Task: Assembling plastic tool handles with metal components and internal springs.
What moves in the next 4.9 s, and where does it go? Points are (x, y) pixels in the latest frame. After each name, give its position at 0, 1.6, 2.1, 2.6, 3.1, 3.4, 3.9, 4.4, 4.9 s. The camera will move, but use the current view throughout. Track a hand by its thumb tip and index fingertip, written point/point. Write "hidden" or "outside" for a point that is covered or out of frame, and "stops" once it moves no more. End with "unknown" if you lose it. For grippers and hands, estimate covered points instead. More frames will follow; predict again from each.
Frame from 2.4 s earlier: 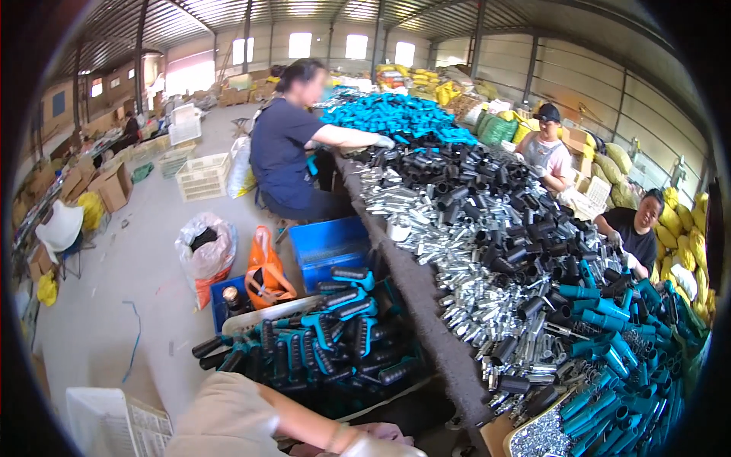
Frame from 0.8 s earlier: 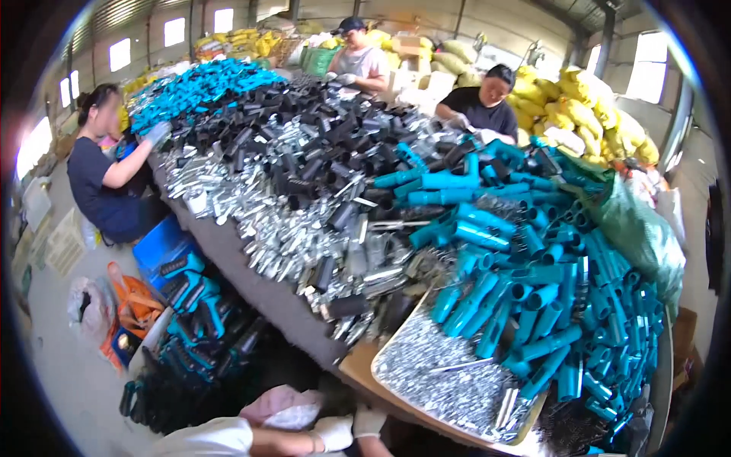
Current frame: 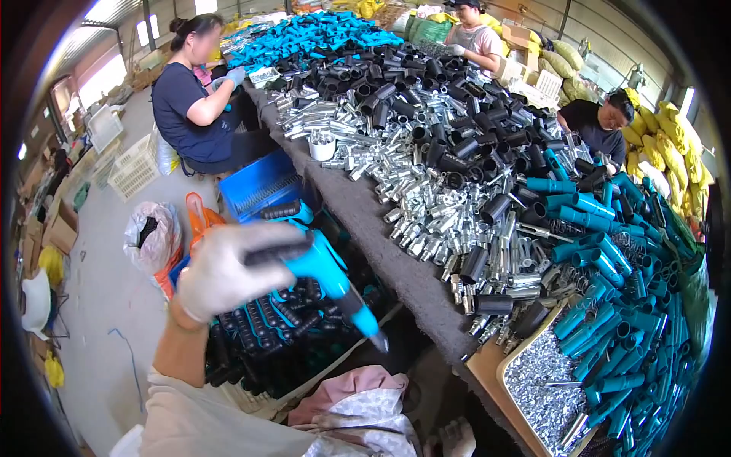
teal and black pistol-grip tool: (320, 265) (295, 240) hidden hidden hidden hidden hidden (283, 274) (283, 274)
silver metal tube assembly: hidden hidden hidden hidden (530, 190) (522, 234) (493, 328) (424, 425) (429, 440)
left hand: (294, 279)/(307, 243) (308, 220)/(302, 207) (363, 164)/(365, 154) (493, 249)/(502, 247) (529, 200)/(528, 190) (503, 230)/(497, 212) (491, 336)/(491, 326) (416, 427)/(407, 429) (391, 426)/(387, 418)
right hand: (464, 423)/(457, 415) (396, 389)/(392, 384) (385, 380)/(377, 375) (446, 371)/(433, 360) (450, 389)/(440, 379) (442, 399)/(429, 387) (445, 413)/(433, 388) (453, 446)/(457, 410) (422, 443)/(427, 425)

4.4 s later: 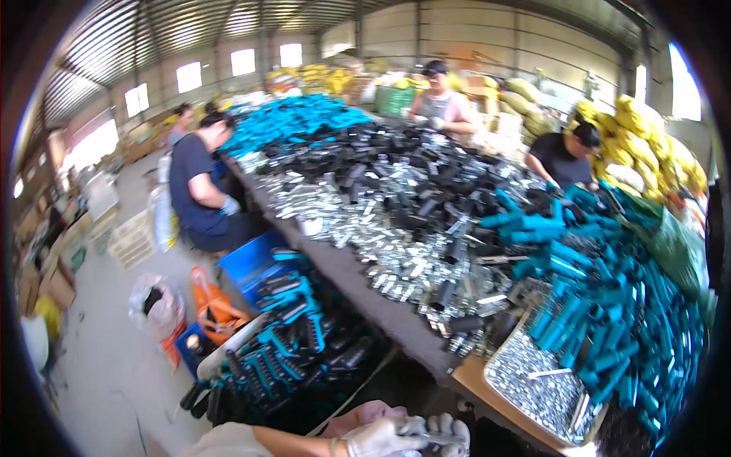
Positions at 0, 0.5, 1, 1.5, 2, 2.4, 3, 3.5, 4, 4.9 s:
silver metal tube assembly: (427, 436) (433, 446) (440, 456) (421, 451) (427, 435) (425, 440) hidden hidden hidden hidden
left hand: (421, 441)/(412, 444) (401, 451)/(396, 445) outside/(453, 436) outside/(425, 444) (434, 442)/(434, 432) (430, 435)/(449, 421) (437, 441)/(451, 427) (457, 338)/(471, 292) outside/(437, 456) outside
right hand: (456, 447)/(454, 419) outside/(432, 441) outside/(427, 456) outside/(408, 446) outside/(410, 445) (406, 456)/(414, 447) (415, 452)/(430, 437) (424, 456)/(428, 446) outside/(424, 452) outside/(433, 425)

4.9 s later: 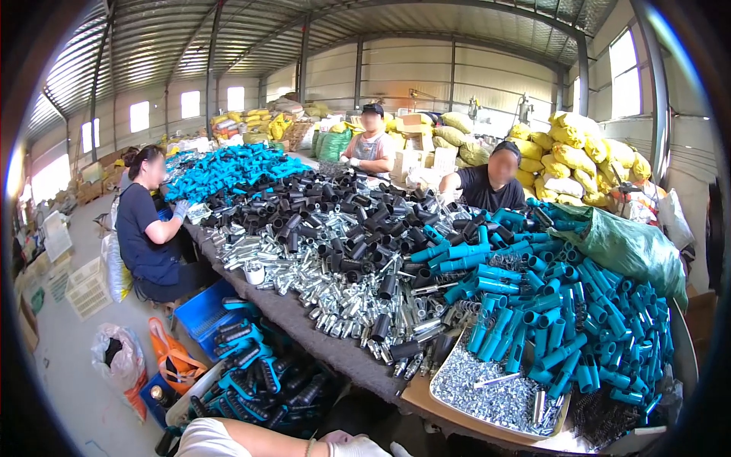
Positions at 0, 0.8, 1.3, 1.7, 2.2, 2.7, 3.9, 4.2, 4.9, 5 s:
silver metal tube assembly: hidden hidden hidden hidden (355, 252) (391, 452) outside outside outside outside
left hand: outside outside outside outside (348, 271)/(353, 255) outside/(396, 447) outside outside outside outside
right hand: outside/(396, 444) outside outside outside outside (445, 455)/(424, 447) outside outside outside outside

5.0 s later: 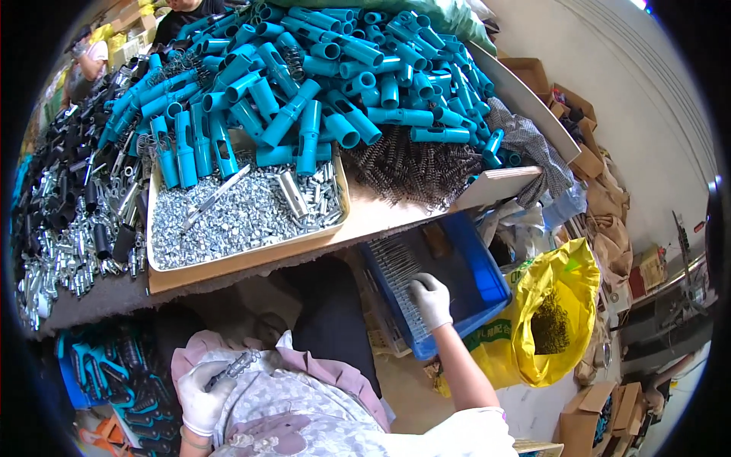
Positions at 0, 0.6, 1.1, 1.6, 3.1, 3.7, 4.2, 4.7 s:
silver metal tube assembly: (234, 369) (241, 350) (233, 353) (186, 345) (215, 382) (213, 368) (222, 361) (214, 366)
left hand: (230, 383)/(225, 369) (237, 367)/(240, 350) (231, 365)/(231, 350) (195, 368)/(179, 346) (216, 399)/(205, 379) (214, 385)/(203, 366) (218, 380)/(208, 367) (219, 382)/(208, 365)
right hand: (412, 283)/(408, 281) (376, 227)/(379, 217) (410, 252)/(413, 248) (233, 374)/(227, 356) (244, 367)/(242, 357) (250, 362)/(236, 343) (247, 372)/(241, 349) outside

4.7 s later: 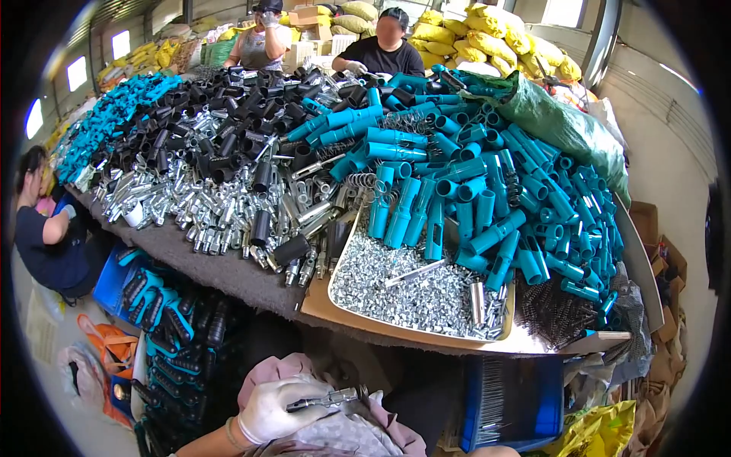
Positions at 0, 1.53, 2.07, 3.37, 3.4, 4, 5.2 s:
teal slotted plastic tube: hidden (392, 397) (356, 423) (366, 401) (364, 401) (337, 397) (352, 394)
left hand: (326, 412)/(326, 395) (311, 413)/(311, 395) (333, 436)/(345, 404) (343, 418)/(355, 388) (342, 417)/(354, 388) (327, 408)/(325, 387) (336, 407)/(345, 380)
right hand: outside (394, 420)/(394, 385) (361, 436)/(362, 410) (458, 275)/(460, 275) (457, 274)/(459, 275) (352, 395)/(351, 388) (437, 283)/(442, 283)

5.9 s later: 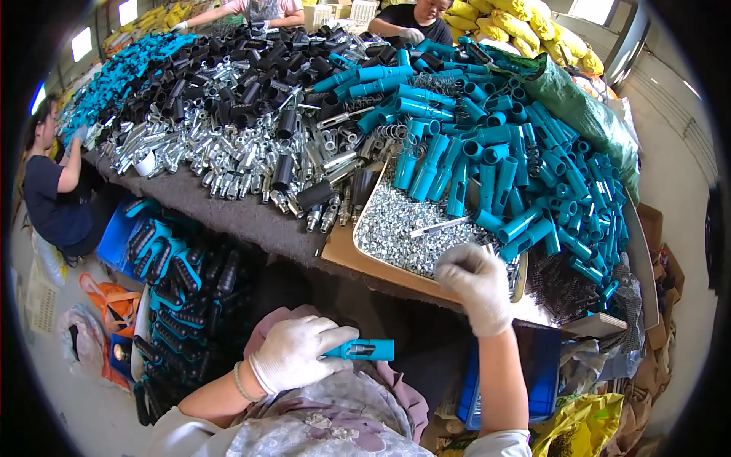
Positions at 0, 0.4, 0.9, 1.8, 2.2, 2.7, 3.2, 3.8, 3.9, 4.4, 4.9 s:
silver metal tube assembly: hidden hidden hidden hidden (314, 377) (317, 377) (286, 367) (253, 343) (243, 350) (289, 387) hidden
teal slotted plastic tube: (361, 350) (359, 362) (356, 363) (367, 352) (352, 331) (344, 323) (309, 312) (250, 280) (240, 288) (323, 352) (354, 366)
black plastic sleeve: (282, 171) (282, 171) (282, 171) (282, 171) (282, 171) (282, 171) (282, 171) (289, 161) (276, 168) (346, 318) (367, 366)
left hand: (342, 362)/(352, 332) (345, 354)/(377, 322) (353, 376)/(364, 320) (351, 369)/(354, 342) (341, 348)/(352, 333) (334, 342)/(344, 319) (301, 335)/(313, 314) (238, 291)/(262, 281) (229, 301)/(253, 287) (319, 357)/(334, 345) (357, 385)/(367, 351)
right hand: (442, 268)/(442, 266) (361, 347)/(370, 337) (372, 372)/(366, 349) (435, 270)/(434, 265) (459, 247)/(461, 248) (345, 334)/(349, 331) (300, 322)/(302, 295) (289, 163)/(301, 156) (279, 168)/(292, 163) (364, 302)/(355, 289) (450, 325)/(450, 316)

